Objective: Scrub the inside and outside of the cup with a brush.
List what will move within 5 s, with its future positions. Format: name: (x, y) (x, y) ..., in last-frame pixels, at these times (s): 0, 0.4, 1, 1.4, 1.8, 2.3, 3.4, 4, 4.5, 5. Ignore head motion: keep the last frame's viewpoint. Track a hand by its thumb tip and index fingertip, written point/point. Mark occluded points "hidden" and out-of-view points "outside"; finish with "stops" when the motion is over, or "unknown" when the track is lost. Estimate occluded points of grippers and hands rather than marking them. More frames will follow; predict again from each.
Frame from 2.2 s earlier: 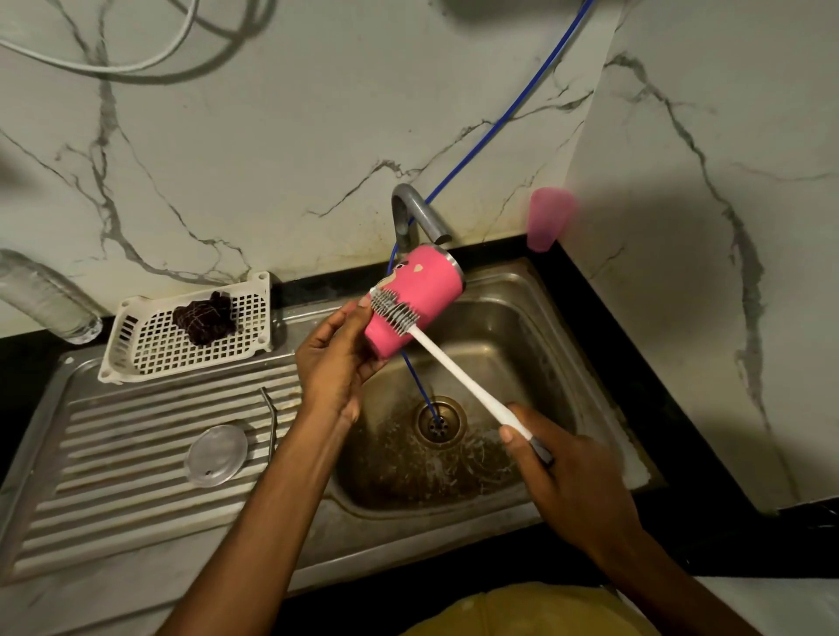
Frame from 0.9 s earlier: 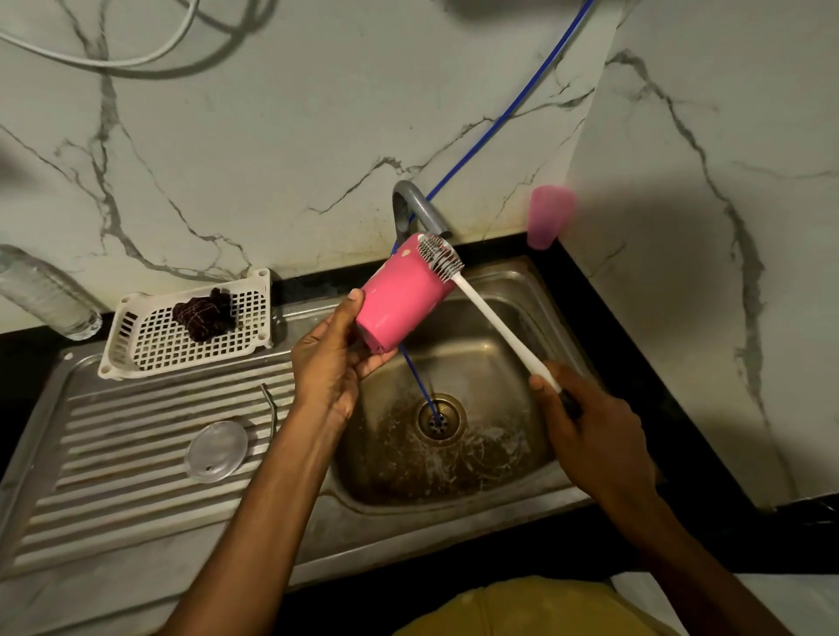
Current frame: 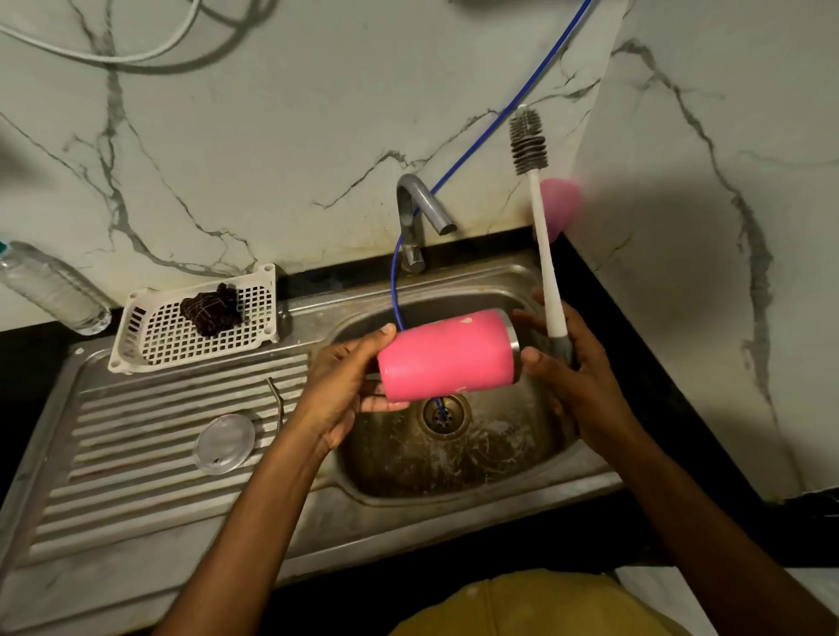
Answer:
pink cartoon tumbler cup: (447, 355) (442, 362) (458, 356) (425, 332) (407, 309) (408, 299) (401, 298) (387, 281) (396, 288) (383, 273)
white long-handled bottle brush: (543, 249) (505, 262) (514, 287) (515, 253) (454, 353) (449, 355) (492, 307) (446, 357) (491, 299) (454, 330)
left hand: (394, 329)/(403, 339) (382, 336)/(401, 343) (428, 402)/(420, 338) (409, 384)/(384, 330) (382, 358)/(373, 321) (379, 345)/(372, 314) (382, 344)/(372, 313) (375, 332)/(339, 307) (384, 334)/(351, 303) (382, 324)/(339, 285)
right hand: (521, 349)/(534, 292) (499, 358)/(492, 312) (504, 317)/(490, 326) (538, 316)/(522, 328) (507, 406)/(489, 385) (514, 418)/(491, 363) (539, 360)/(525, 324) (506, 414)/(486, 369) (543, 356)/(527, 321) (517, 382)/(500, 346)

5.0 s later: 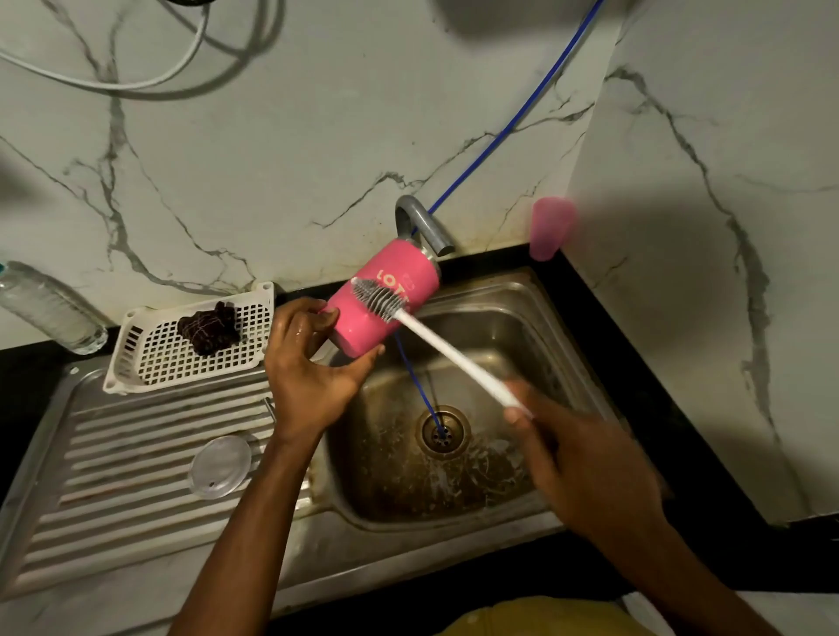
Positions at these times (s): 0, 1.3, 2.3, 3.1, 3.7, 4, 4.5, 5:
pink cartoon tumbler cup: (381, 296) (387, 301) (389, 307) (383, 307) (388, 306) (400, 307) (394, 300) (389, 300)
white long-handled bottle brush: (452, 355) (479, 342) (487, 330) (481, 340) (486, 333) (514, 318) (458, 383) (465, 371)
left hand: (380, 347)/(337, 309) (389, 349)/(334, 314) (397, 350)/(345, 316) (387, 344)/(334, 317) (388, 342)/(337, 314) (405, 347)/(346, 317) (387, 339)/(340, 310) (384, 332)/(335, 313)
right hand: (517, 410)/(499, 371) (541, 407)/(523, 369) (536, 386)/(522, 349) (537, 393)/(520, 359) (546, 389)/(532, 353) (560, 376)/(550, 349) (528, 428)/(509, 390) (527, 422)/(512, 383)

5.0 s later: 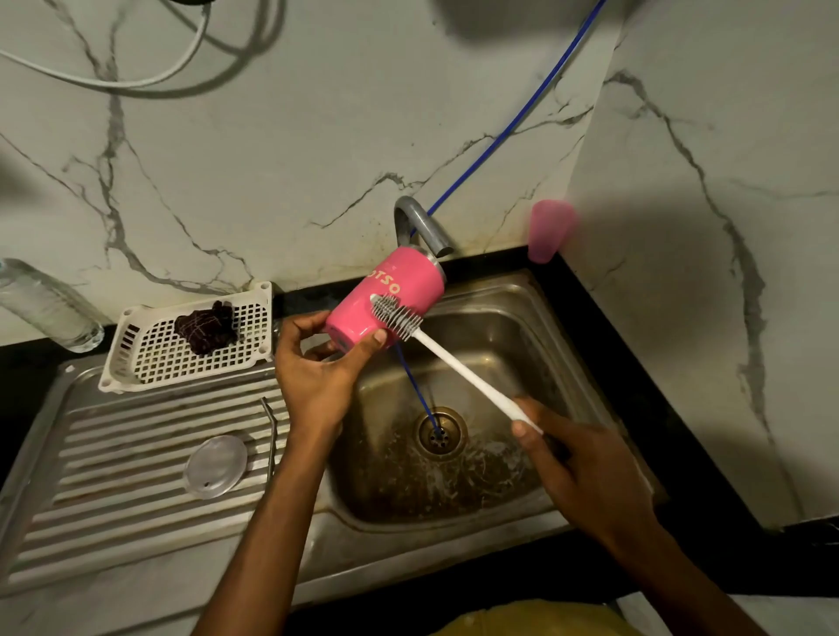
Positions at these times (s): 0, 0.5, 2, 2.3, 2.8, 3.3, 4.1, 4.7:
pink cartoon tumbler cup: (387, 300) (392, 306) (393, 313) (385, 311) (381, 308) (370, 332) (417, 421) (368, 388)
white long-handled bottle brush: (463, 372) (458, 364) (482, 344) (459, 368) (463, 358) (474, 357) (425, 321) (419, 366)
left hand: (382, 332)/(333, 313) (373, 330)/(340, 329) (358, 327)/(347, 340) (348, 327)/(355, 335) (344, 327)/(351, 334) (345, 356)/(329, 358) (423, 409)/(374, 352) (401, 414)/(360, 359)
right hand: (524, 423)/(510, 384) (516, 419)/(503, 385) (531, 397)/(522, 364) (515, 421)/(502, 394) (523, 409)/(516, 370) (522, 410)/(510, 385) (424, 458)/(446, 385) (466, 416)/(455, 406)

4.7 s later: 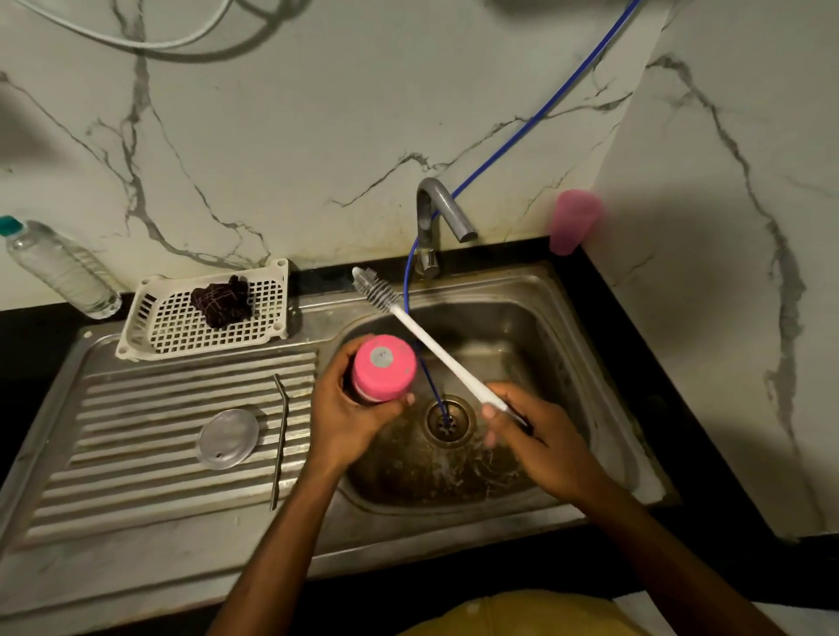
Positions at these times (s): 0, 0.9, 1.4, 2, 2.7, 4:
pink cartoon tumbler cup: (384, 371) (342, 359) (328, 365) (314, 358) (278, 340) (223, 343)
white long-handled bottle brush: (438, 351) (416, 410) (407, 398) (397, 395) (336, 375) (282, 393)
left hand: (417, 399)/(377, 342) (370, 391)/(335, 326) (355, 395)/(320, 329) (347, 386)/(299, 325) (307, 371)/(265, 314) (257, 372)/(212, 315)
right hand: (483, 405)/(472, 394) (471, 459)/(456, 430) (456, 455)/(443, 433) (449, 438)/(441, 417) (379, 424)/(379, 396) (313, 450)/(329, 414)

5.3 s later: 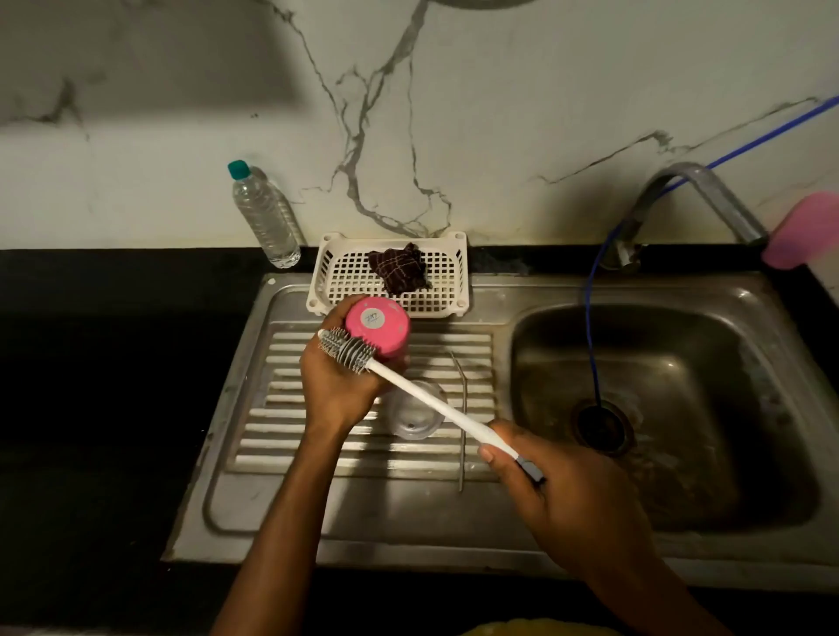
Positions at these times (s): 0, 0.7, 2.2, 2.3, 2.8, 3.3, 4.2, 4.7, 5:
pink cartoon tumbler cup: (376, 333) (326, 356) (235, 410) (234, 412) (225, 417) (252, 402) (265, 405) (276, 400) (274, 398)
white long-handled bottle brush: (427, 399) (390, 371) (317, 424) (320, 436) (294, 427) (310, 443) (328, 445) (343, 421) (336, 413)
left hand: (399, 368)/(367, 310) (358, 381)/(312, 323) (281, 425)/(214, 381) (278, 429)/(214, 385) (269, 433)/(200, 389) (292, 421)/(235, 376) (294, 406)/(241, 366) (293, 405)/(242, 362) (287, 399)/(232, 360)
right hand: (495, 450)/(488, 401) (442, 425)/(441, 387) (379, 461)/(383, 421) (382, 474)/(384, 428) (357, 464)/(362, 422) (379, 477)/(382, 431) (399, 481)/(400, 436) (414, 465)/(417, 407) (402, 456)/(400, 419)

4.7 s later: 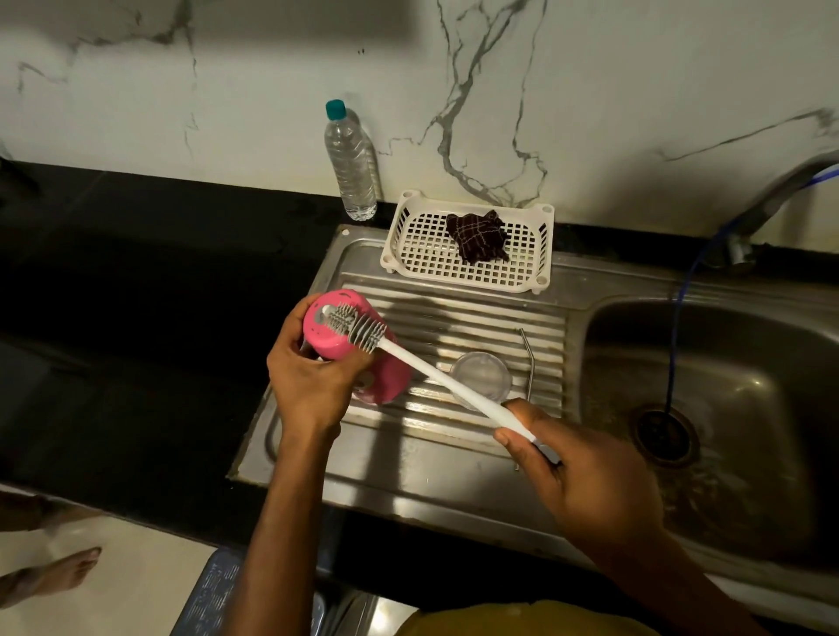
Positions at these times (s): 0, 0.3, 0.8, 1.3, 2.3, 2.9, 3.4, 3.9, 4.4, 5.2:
pink cartoon tumbler cup: (358, 346) (357, 344) (344, 339) (338, 336) (350, 335) (352, 333) (331, 325) (345, 335) (356, 346) (354, 356)
white long-handled bottle brush: (435, 376) (426, 368) (423, 349) (420, 379) (430, 340) (447, 353) (443, 342) (455, 378) (478, 325) (438, 378)
left hand: (374, 354)/(330, 304) (369, 347)/(323, 300) (382, 366)/(334, 308) (365, 350)/(309, 285) (377, 368)/(327, 306) (379, 364)/(334, 304) (378, 352)/(309, 300) (379, 349)/(314, 297) (372, 337)/(317, 303) (331, 326)/(322, 313)
right hand: (509, 433)/(513, 375) (495, 421)/(489, 385) (490, 407)/(477, 368) (488, 440)/(473, 398) (495, 394)/(486, 349) (510, 420)/(495, 373) (503, 405)/(480, 377) (521, 441)/(500, 403) (541, 389)/(522, 364) (499, 441)/(485, 397)

